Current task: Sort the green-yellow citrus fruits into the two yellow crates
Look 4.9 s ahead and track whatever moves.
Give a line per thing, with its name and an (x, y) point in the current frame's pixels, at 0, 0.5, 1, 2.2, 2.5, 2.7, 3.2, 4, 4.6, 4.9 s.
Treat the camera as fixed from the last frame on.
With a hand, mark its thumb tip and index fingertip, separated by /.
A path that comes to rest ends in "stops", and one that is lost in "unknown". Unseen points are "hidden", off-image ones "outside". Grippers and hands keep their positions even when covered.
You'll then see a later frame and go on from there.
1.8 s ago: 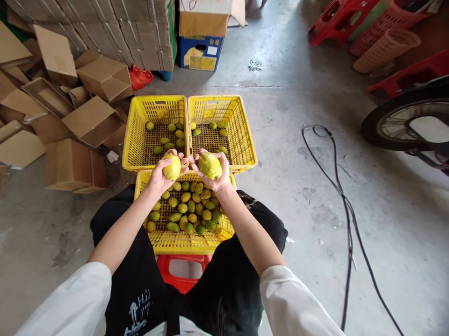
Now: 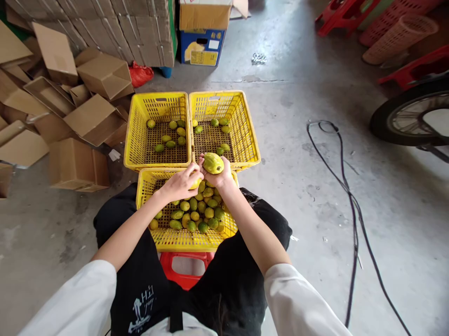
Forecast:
smooth yellow lemon: (194, 180) hidden hidden (180, 162) (174, 163) (172, 163) (174, 158) (174, 154) (170, 162) (176, 159)
large ridged green-yellow lemon: (213, 163) (225, 157) (207, 161) (213, 157) (214, 157) (209, 153) (211, 158) (207, 156) (212, 153) (212, 153)
left hand: (197, 187)/(200, 182) (202, 187)/(203, 183) (193, 177)/(193, 174) (187, 162)/(184, 151) (182, 157)/(177, 153) (178, 149)/(175, 153) (170, 144)/(175, 148) (168, 143)/(175, 145) (174, 145)/(174, 150) (172, 148)/(175, 150)
right hand: (213, 155)/(208, 150) (226, 149)/(222, 144) (213, 147)/(207, 144) (216, 137)/(208, 146) (216, 139)/(209, 144) (218, 140)/(207, 142) (214, 142)/(206, 145) (219, 140)/(206, 145) (219, 139)/(209, 141) (223, 139)/(211, 140)

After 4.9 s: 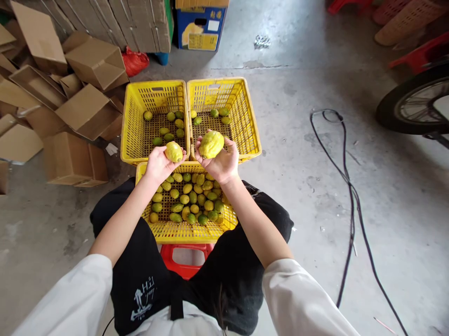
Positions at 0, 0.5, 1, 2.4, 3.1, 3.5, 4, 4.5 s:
smooth yellow lemon: (174, 152) (171, 160) (174, 158) (167, 158) (169, 158) (172, 160) (176, 162) (175, 163)
large ridged green-yellow lemon: (211, 145) (202, 153) (202, 147) (199, 154) (201, 154) (195, 154) (202, 153) (199, 150)
left hand: (169, 141)/(173, 142) (176, 147)/(173, 150) (168, 147)/(177, 147) (165, 143)/(167, 145) (166, 143)/(171, 147) (166, 152)/(174, 149) (173, 153)/(176, 152) (173, 152)/(178, 152)
right hand: (223, 130)/(210, 132) (202, 135)/(198, 142) (212, 134)/(201, 136) (203, 137)/(197, 144) (202, 138)/(198, 145) (204, 139)/(193, 142) (204, 134)/(198, 144) (206, 136)/(196, 139)

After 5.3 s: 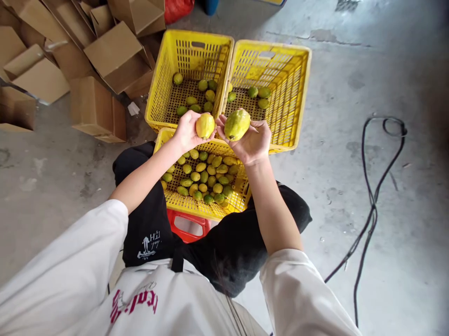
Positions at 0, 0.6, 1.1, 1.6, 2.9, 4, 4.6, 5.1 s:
smooth yellow lemon: (205, 126) (170, 175) (183, 207) (174, 202) (175, 192) (180, 201) (183, 200) (175, 198)
large ridged green-yellow lemon: (237, 124) (236, 171) (220, 204) (216, 207) (220, 206) (213, 203) (207, 201) (215, 212)
left hand: (203, 112)/(212, 113) (174, 166)/(178, 161) (180, 205)/(184, 194) (168, 191)/(178, 188) (167, 184)/(172, 174) (180, 192)/(185, 191) (180, 193)/(187, 188) (172, 188)/(180, 188)
right hand: (250, 116)/(241, 113) (250, 161)/(237, 159) (227, 197)/(219, 194) (227, 206)/(220, 195) (228, 205)/(224, 187) (222, 201)/(215, 191) (223, 202)/(218, 196) (226, 204)/(212, 197)

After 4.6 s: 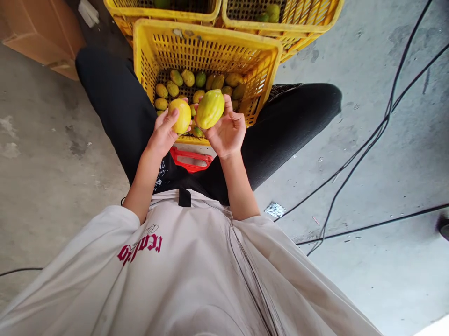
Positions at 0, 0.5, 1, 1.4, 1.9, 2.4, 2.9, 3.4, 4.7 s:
smooth yellow lemon: (180, 116) (170, 114) (162, 118) (160, 124) (183, 121) (173, 121) (185, 121) (186, 120) (181, 120)
large ridged green-yellow lemon: (210, 108) (221, 119) (223, 119) (226, 124) (227, 120) (210, 116) (216, 113) (209, 115) (205, 115)
left hand: (175, 106)/(183, 99) (163, 99)/(174, 97) (150, 88)/(168, 94) (149, 91)/(168, 108) (178, 108)/(184, 101) (177, 101)/(179, 104) (185, 113)/(187, 102) (186, 122)/(183, 103) (191, 125)/(186, 108)
right hand: (231, 102)/(224, 97) (235, 100)/(216, 103) (239, 103)/(232, 93) (237, 106)/(232, 103) (236, 104)/(229, 100) (228, 101)/(221, 98) (233, 101)/(220, 100) (206, 112)/(212, 98) (197, 124)/(204, 98)

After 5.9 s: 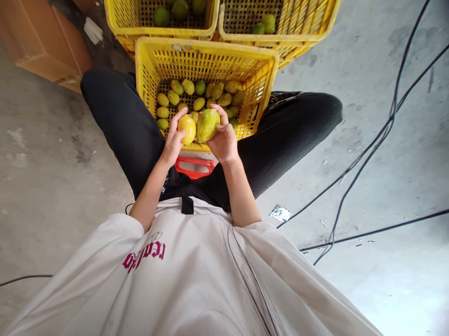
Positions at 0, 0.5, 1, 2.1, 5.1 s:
smooth yellow lemon: (187, 130) (183, 129) hidden (205, 143) (188, 42)
large ridged green-yellow lemon: (208, 125) (205, 124) (208, 126) hidden (232, 49)
right hand: (220, 118)/(203, 107) (206, 124)/(202, 105) (226, 119)/(207, 104) unknown

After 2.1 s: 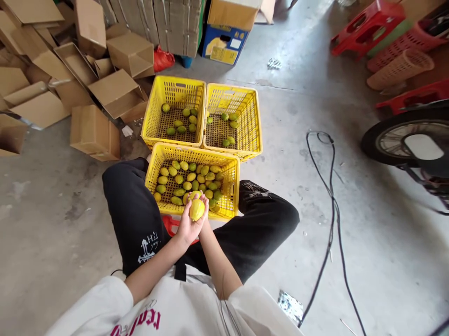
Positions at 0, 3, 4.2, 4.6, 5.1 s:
smooth yellow lemon: (197, 209) (188, 144) stops
small yellow lemon: (164, 172) (164, 172) (164, 172) (166, 176) (169, 182)
left hand: (189, 201)/(193, 192) (185, 194)/(182, 189) (172, 188)/(171, 184) (171, 177)/(170, 172) (174, 177)/(171, 171)

